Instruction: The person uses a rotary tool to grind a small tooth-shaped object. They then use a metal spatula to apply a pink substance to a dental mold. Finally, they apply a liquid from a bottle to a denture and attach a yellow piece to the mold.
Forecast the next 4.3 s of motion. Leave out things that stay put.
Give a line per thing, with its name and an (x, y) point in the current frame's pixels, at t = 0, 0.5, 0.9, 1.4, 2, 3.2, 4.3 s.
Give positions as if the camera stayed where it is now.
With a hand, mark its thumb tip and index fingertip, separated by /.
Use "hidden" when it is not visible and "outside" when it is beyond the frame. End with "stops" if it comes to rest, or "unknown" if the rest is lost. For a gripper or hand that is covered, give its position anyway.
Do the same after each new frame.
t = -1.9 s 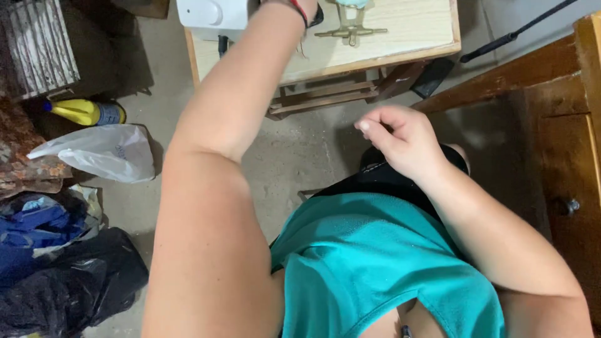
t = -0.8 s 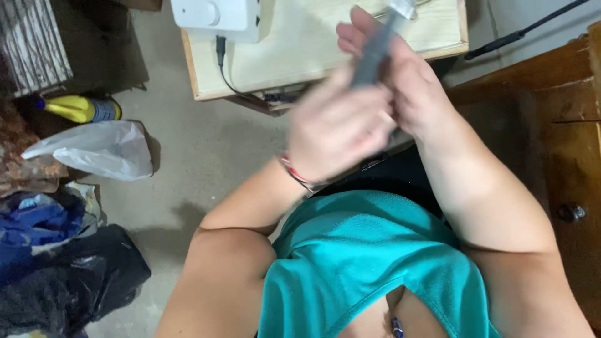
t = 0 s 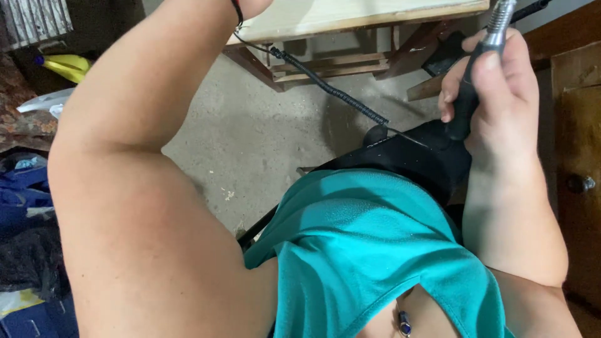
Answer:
rotary tool handpiece with purple bit: (479, 70) (480, 83) (460, 104) (470, 98) (457, 106) (487, 118) (497, 120)
small cream artificial tooth: hidden hidden (423, 93) (439, 94) (442, 93) (447, 116) (450, 114)
right hand: (476, 62)/(473, 53) (472, 86)/(457, 83) (434, 95)/(431, 95) (441, 90)/(444, 96) (427, 110)/(441, 112) (441, 114)/(442, 119) (450, 110)/(449, 117)

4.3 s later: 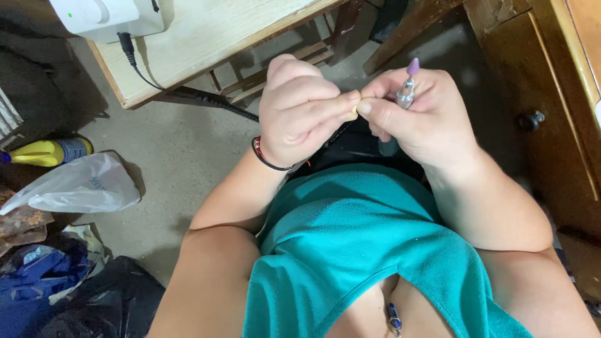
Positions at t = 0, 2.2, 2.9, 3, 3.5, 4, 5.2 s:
rotary tool handpiece with purple bit: (404, 100) (397, 59) (364, 52) (329, 76) (325, 99) (331, 101) (339, 102)
small cream artificial tooth: (355, 110) (370, 126) (284, 108) (273, 95) (287, 99) (298, 104) (310, 103)
left hand: (352, 109)/(358, 97) (369, 132)/(373, 125) (292, 111)/(292, 100) (280, 98)/(279, 86) (294, 103)/(289, 84) (303, 108)/(300, 91) (310, 106)/(312, 95)
right hand: (357, 104)/(359, 109) outside (333, 60)/(333, 53) (316, 82)/(311, 59) (288, 113)/(321, 106) (298, 113)/(334, 111) (313, 116)/(352, 112)

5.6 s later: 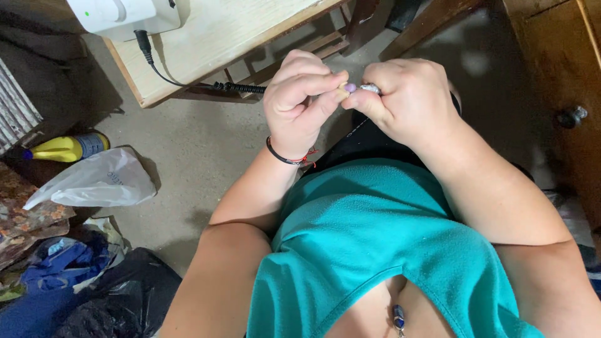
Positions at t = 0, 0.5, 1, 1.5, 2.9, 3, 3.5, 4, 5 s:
right hand: (343, 102)/(384, 97) (345, 104)/(388, 95) (344, 104)/(388, 95) (345, 105)/(389, 93) (344, 103)/(367, 104) (345, 104)/(365, 104) (343, 104)/(367, 103) (350, 95)/(361, 112) (345, 99)/(376, 100)

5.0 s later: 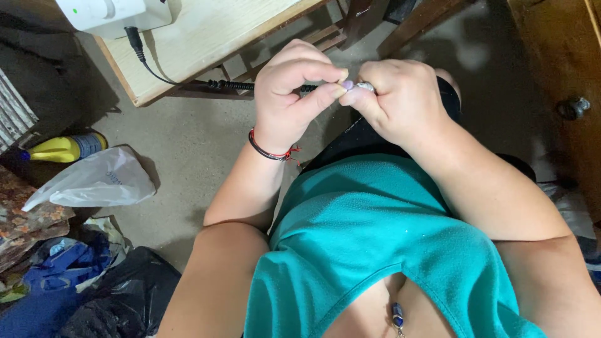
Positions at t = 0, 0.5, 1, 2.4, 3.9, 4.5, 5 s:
left hand: (346, 85)/(344, 76) (346, 86)/(349, 76) (348, 82)/(350, 75) (347, 83)/(350, 74) stops
right hand: (341, 96)/(373, 96) (342, 94)/(379, 93) (344, 94)/(382, 91) (347, 91)/(370, 96) (346, 91)/(374, 92) (347, 96)/(366, 88) (350, 92)/(357, 96)

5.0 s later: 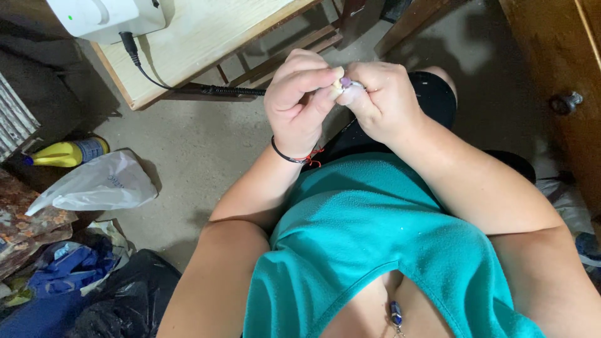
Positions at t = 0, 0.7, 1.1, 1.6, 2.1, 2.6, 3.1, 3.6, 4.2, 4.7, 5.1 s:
rotary tool handpiece with purple bit: (356, 85) (355, 85) (375, 57) (327, 45) outside outside stops
small cream artificial tooth: (337, 84) (337, 84) hidden hidden hidden hidden hidden hidden hidden outside outside
left hand: (338, 84)/(342, 75) (337, 85)/(340, 74) (288, 60)/(284, 60) (162, 40)/(164, 24) (212, 76)/(200, 77) (463, 137)/(471, 136) outside outside outside outside outside
right hand: (339, 92)/(347, 95) (340, 93)/(349, 94) (349, 62)/(369, 81) (311, 15)/(309, 4) outside (547, 174)/(517, 144) outside outside outside outside outside

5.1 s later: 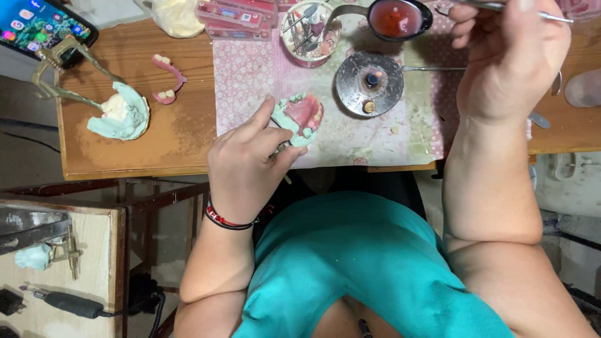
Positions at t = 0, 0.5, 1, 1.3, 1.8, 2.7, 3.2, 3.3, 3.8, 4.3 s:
green dental mold with pink denture on brass articulator: (297, 119) (298, 118) (293, 116) (290, 112) (299, 112) (312, 116) (309, 114) stops
metal wax spatula: (507, 9) (479, 10) (486, 27) (483, 55) (448, 67) (380, 131) (382, 130) (383, 133) stops
left hand: (304, 145)/(287, 140) (302, 145)/(285, 142) (303, 143)/(284, 139) (298, 142)/(281, 135) (304, 145)/(286, 136) (307, 158)/(292, 147) (307, 154)/(289, 148) (305, 152)/(287, 146) (304, 155)/(285, 144) (306, 158)/(289, 148)
right hand: outside/(495, 6) outside (526, 12)/(501, 17) (526, 42)/(492, 50) (481, 54)/(456, 60) (407, 134)/(392, 131) (408, 143)/(396, 135) (408, 146)/(397, 138) (411, 144)/(401, 138) (409, 148)/(397, 142)

